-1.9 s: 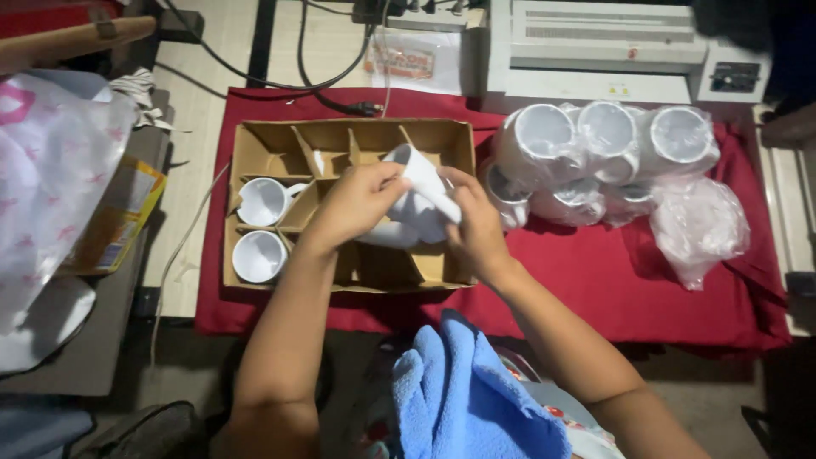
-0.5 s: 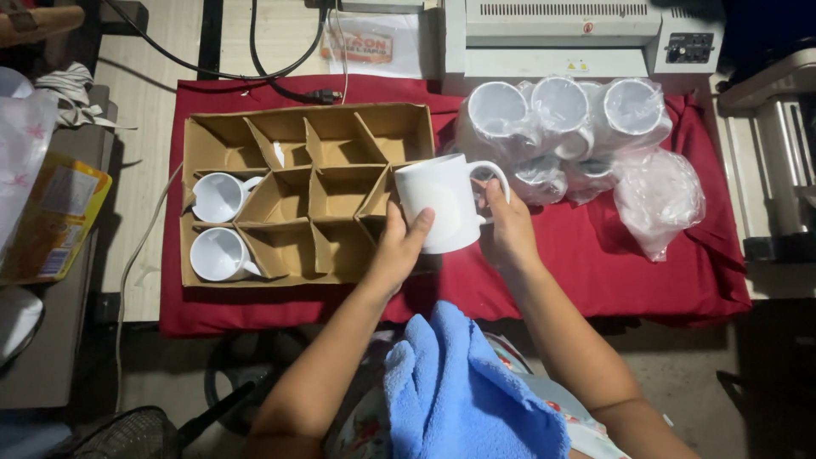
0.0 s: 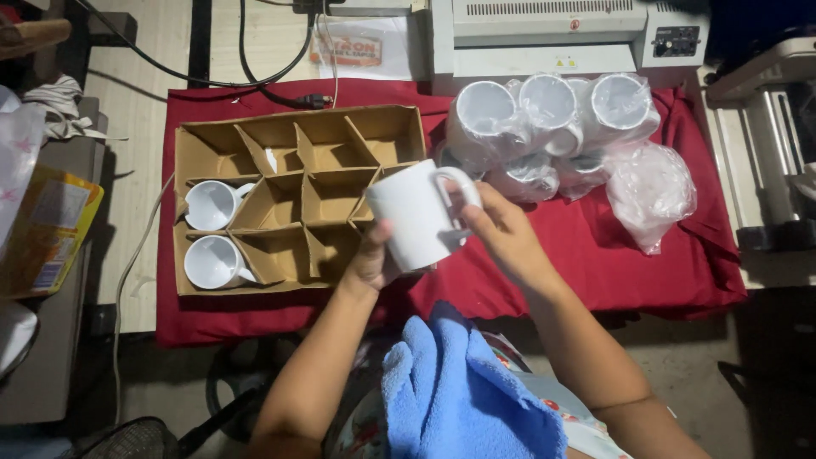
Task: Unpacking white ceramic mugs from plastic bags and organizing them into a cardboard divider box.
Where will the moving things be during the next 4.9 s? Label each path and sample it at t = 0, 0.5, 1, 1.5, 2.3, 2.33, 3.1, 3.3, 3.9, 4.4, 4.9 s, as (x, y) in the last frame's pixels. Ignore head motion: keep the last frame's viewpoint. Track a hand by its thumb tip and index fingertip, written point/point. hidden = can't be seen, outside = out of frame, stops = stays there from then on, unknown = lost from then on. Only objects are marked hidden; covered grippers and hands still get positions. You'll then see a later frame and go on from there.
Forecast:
white ceramic mug: (414, 217) (411, 226) (416, 229) (471, 228) (520, 250) (521, 250) (543, 247) stops
clear plastic bag: hidden hidden hidden hidden hidden hidden hidden hidden (687, 227) (671, 201) (586, 207)
bunch of clear plastic bags: (650, 193) (650, 193) (650, 193) (650, 193) (650, 193) (650, 193) (674, 199) (697, 194) (689, 212) (720, 210) (664, 186)
left hand: (393, 226)/(418, 201) (366, 234)/(421, 197) (373, 229)/(425, 200) (461, 246)/(459, 201) (515, 274)/(516, 219) (515, 274)/(516, 218) (622, 267)/(635, 231) (679, 254)/(688, 236) (690, 233)/(693, 223) (637, 175)/(654, 166) (583, 204)/(581, 192)
right hand: (467, 208)/(449, 194) (467, 234)/(459, 222) (479, 249)/(462, 223) (556, 245)/(510, 223) (557, 266)/(553, 254) (556, 266)/(553, 254) (702, 210)/(702, 196) (732, 224)/(725, 209) (727, 250)/(736, 239) (729, 227)/(726, 228) (620, 228)/(628, 216)

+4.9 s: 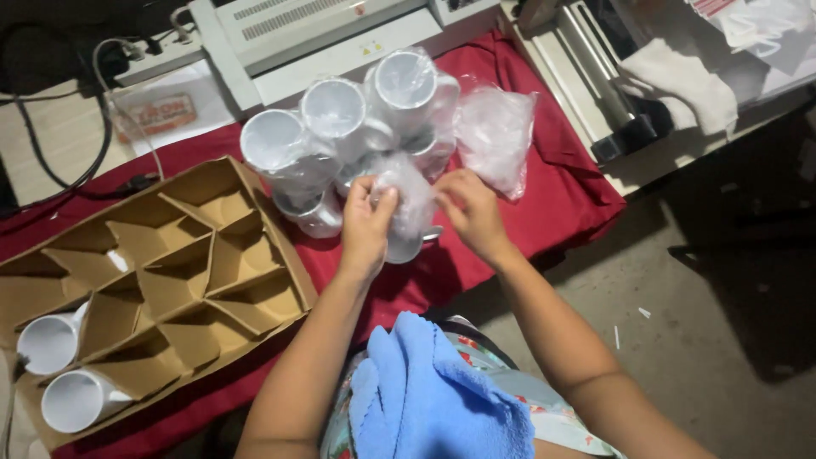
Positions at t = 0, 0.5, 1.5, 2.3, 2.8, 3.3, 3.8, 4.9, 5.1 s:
white ceramic mug: (402, 242) (402, 242) (402, 242) (402, 242) (402, 242) (405, 232) (423, 231) (402, 241) (398, 236)
clear plastic bag: (400, 194) (373, 213) (322, 228) (370, 220) (332, 234) (343, 237) (341, 237) (383, 238) (381, 235)
left hand: (395, 193)/(389, 182) (338, 228)/(309, 202) (325, 240)/(329, 227) (352, 264)/(355, 242) (319, 239)/(273, 207) (310, 252)/(321, 230) (309, 250)/(317, 227) (365, 263)/(385, 223) (363, 262)/(373, 221)
right hand: (437, 201)/(437, 188) (421, 184)/(420, 191) (384, 215)/(388, 197) (397, 212)/(390, 204) (373, 251)/(354, 228) (412, 206)/(420, 203) (432, 217)/(437, 209) (415, 222)/(409, 212) (414, 217)/(409, 211)

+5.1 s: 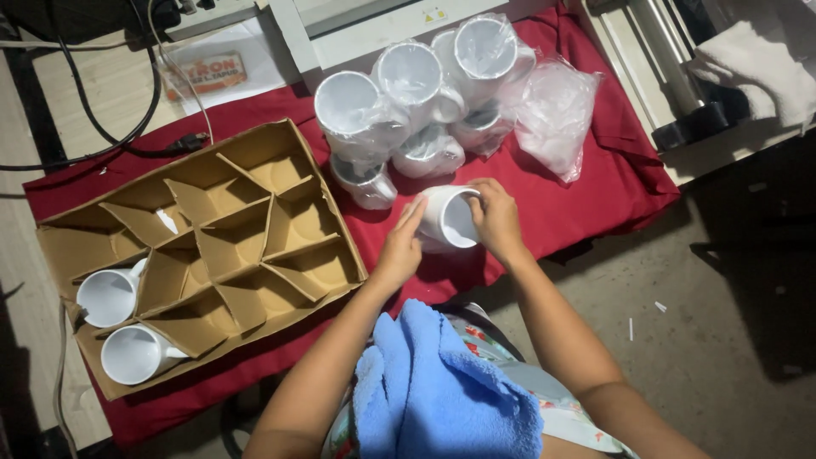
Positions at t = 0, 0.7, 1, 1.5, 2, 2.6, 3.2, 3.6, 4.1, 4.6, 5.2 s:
white ceramic mug: (451, 217) (444, 219) (445, 218) (441, 216) (441, 214) (437, 214) (442, 217) (442, 217) (497, 177) (494, 172) (452, 179)
clear plastic bag: (435, 214) (442, 217) (455, 214) (460, 215) (459, 207) (437, 206) (447, 212) (447, 212) (493, 179) (491, 173) (447, 183)
left hand: (413, 240)/(428, 199) (419, 229)/(433, 186) (417, 230)/(431, 187) (430, 227)/(420, 180) (438, 241)/(441, 232) (444, 217)/(441, 216) (424, 212)/(426, 202) (440, 229)/(436, 233) (444, 230)/(460, 209) (362, 237)/(365, 221) (120, 292)/(118, 286)
right hand: (472, 199)/(467, 191) (447, 199)/(455, 195) (457, 186)/(470, 178) (500, 196)/(504, 188) (505, 184)/(501, 177) (445, 252)/(440, 238) (439, 246)/(440, 242) (447, 252)/(447, 253) (494, 204)/(495, 200) (478, 195)/(502, 184) (302, 283)/(287, 261)

